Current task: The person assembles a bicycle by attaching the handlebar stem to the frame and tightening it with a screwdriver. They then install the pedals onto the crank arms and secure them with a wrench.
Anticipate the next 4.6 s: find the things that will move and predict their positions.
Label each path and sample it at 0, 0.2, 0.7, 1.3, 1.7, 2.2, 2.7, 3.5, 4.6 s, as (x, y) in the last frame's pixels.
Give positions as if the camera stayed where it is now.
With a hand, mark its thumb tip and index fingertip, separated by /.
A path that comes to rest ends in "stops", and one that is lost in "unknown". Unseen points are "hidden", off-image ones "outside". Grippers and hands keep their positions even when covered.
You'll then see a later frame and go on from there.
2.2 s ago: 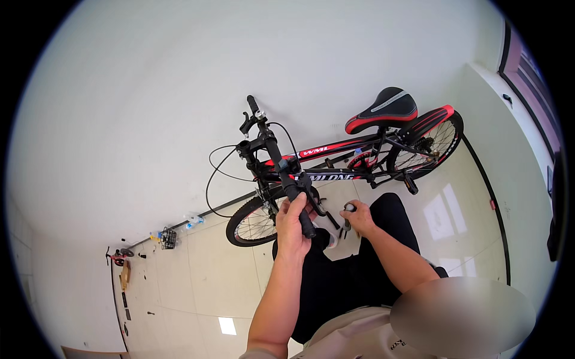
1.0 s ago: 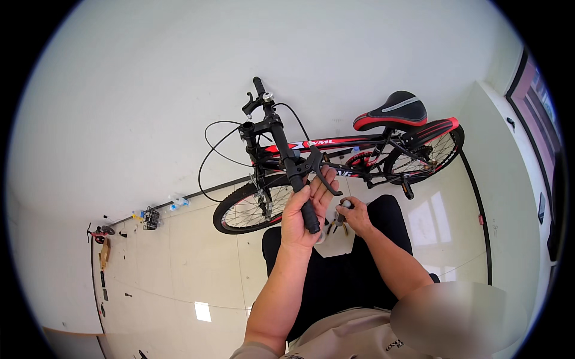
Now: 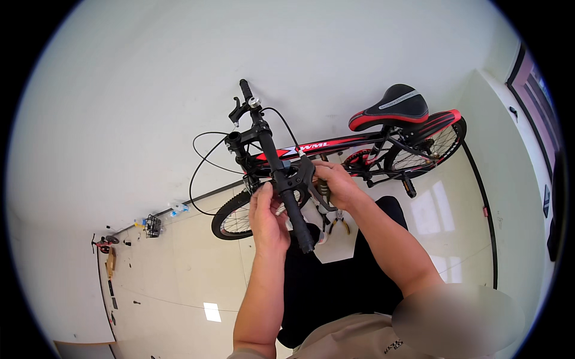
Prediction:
black and red bicycle: (329, 156) (328, 157) (330, 154) (332, 155) (332, 156) (333, 156) (328, 155) (276, 167) (289, 156)
gray-green handled screwdriver: (323, 191) (316, 190) (319, 185) (322, 195) (322, 196) (324, 195) (322, 193) (331, 156) (335, 153)
left hand: (267, 185)/(276, 184) (274, 164)/(270, 165) (279, 158)/(280, 156) (267, 154)/(280, 155) (257, 159)/(281, 153) (258, 156)/(281, 156) (267, 156)/(283, 154) (297, 185)/(286, 155) (293, 190)/(289, 158)
right hand: (311, 167)/(302, 166) (304, 166)/(297, 164) (310, 164)/(301, 159) (303, 166)/(302, 165) (304, 166)/(301, 166) (306, 166)/(303, 166) (308, 168)/(305, 167) (312, 164)/(312, 134) (303, 137)/(305, 139)

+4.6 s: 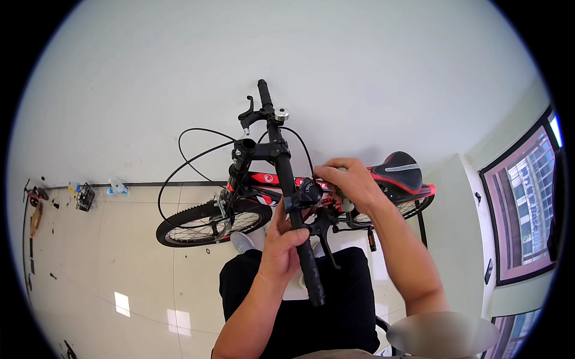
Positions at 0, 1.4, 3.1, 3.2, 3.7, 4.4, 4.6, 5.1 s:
black and red bicycle: (301, 190) (289, 188) (288, 192) (288, 191) (294, 195) (313, 198) (313, 198) (327, 202)
gray-green handled screwdriver: (347, 203) hidden (331, 197) (331, 196) (338, 197) (352, 237) (336, 249) (309, 250)
left hand: (308, 233)/(301, 192) (299, 188)/(301, 186) (270, 230)/(284, 221) (270, 234)/(284, 225) (272, 244)/(279, 234) (260, 247)/(267, 238) (267, 245)/(262, 229) (296, 248)/(297, 245)
right hand: (322, 176)/(317, 176) (308, 172)/(312, 173) (311, 204)/(309, 179) (312, 203)/(310, 178) (317, 204)/(315, 181) (358, 204)/(358, 193) (346, 227)/(343, 220) (313, 233)/(312, 233)

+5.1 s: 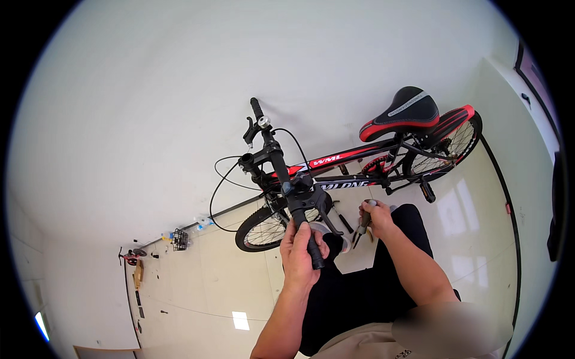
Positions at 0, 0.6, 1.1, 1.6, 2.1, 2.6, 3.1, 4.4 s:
left hand: (304, 223)/(308, 220) (297, 225)/(303, 224) (315, 221)/(315, 213) (315, 221)/(310, 208) (291, 236)/(293, 224) (303, 231)/(304, 223) (308, 226)/(316, 216) (290, 245)/(291, 240)
right hand: (362, 203)/(363, 203) (362, 200)/(362, 201) (364, 199)/(364, 198) (361, 196)/(363, 195) (362, 198)/(361, 197) (361, 197)/(361, 196) (361, 197)/(361, 195) (346, 165)/(332, 153)

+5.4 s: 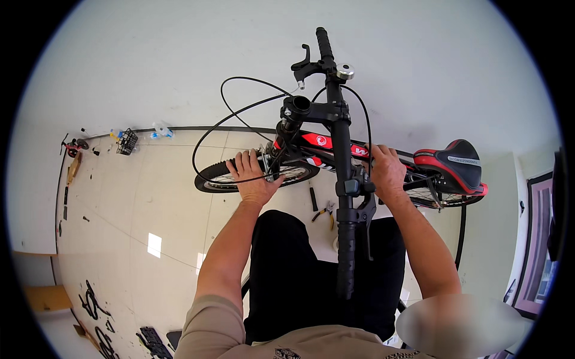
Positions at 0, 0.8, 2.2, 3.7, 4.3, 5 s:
black and red bicycle: (352, 162) (355, 162) (353, 153) (348, 153) (344, 150) (350, 151)
left hand: (281, 177)/(255, 149) (266, 172)/(261, 137) (262, 169)/(254, 137) (334, 201)/(337, 207) (321, 204)/(326, 211) (299, 218)/(308, 198)

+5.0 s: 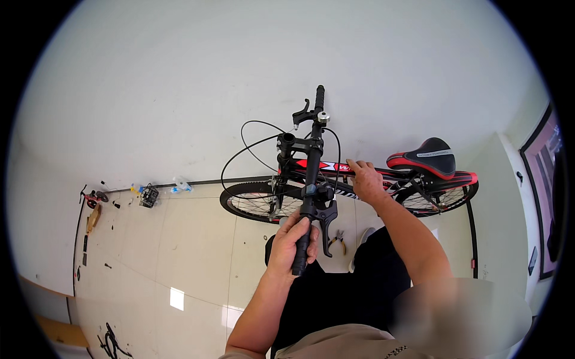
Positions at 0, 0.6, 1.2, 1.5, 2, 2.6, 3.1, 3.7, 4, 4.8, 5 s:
left hand: (304, 219)/(309, 207) (296, 218)/(300, 214) (288, 217)/(297, 218) (289, 218)/(296, 215) (286, 212)/(295, 217) (308, 247)/(309, 227) outside/(393, 347) outside outside/(393, 358) (373, 225)/(381, 194) (346, 196)/(342, 170)
right hand: (354, 178)/(349, 161) (372, 211)/(369, 212) (361, 216)/(358, 218) (357, 216)/(353, 216) (353, 225)/(352, 223) (350, 229)/(348, 230) (361, 231)/(359, 229) (359, 231)/(358, 228) (357, 231)/(356, 228) (355, 231)/(352, 231) (350, 229)/(348, 228)

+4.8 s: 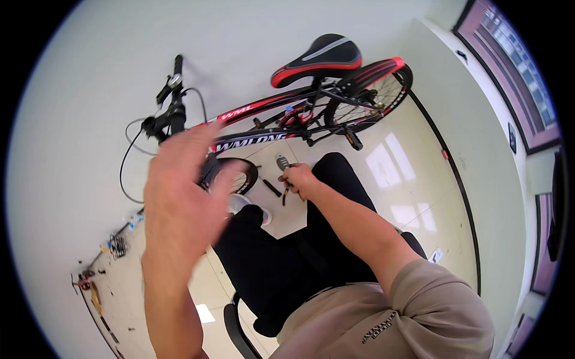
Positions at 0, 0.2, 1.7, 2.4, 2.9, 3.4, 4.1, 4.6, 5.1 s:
black and red bicycle: (256, 124) (248, 127) (248, 128) (243, 136) stops
gray-green handled screwdriver: (287, 171) (280, 172) (340, 121) (338, 161) (353, 147) (356, 137) stops
left hand: (230, 164)/(213, 122) (208, 149)/(191, 124) (208, 152)/(196, 130) (192, 175)/(196, 142) (194, 173)/(194, 142) (195, 171)/(195, 139) (187, 172)/(194, 141) stops
right hand: (285, 174)/(282, 175) (277, 175)/(276, 176) (338, 128)/(340, 124) (335, 168)/(340, 165) (349, 154)/(355, 152) (350, 144)/(355, 146) stops

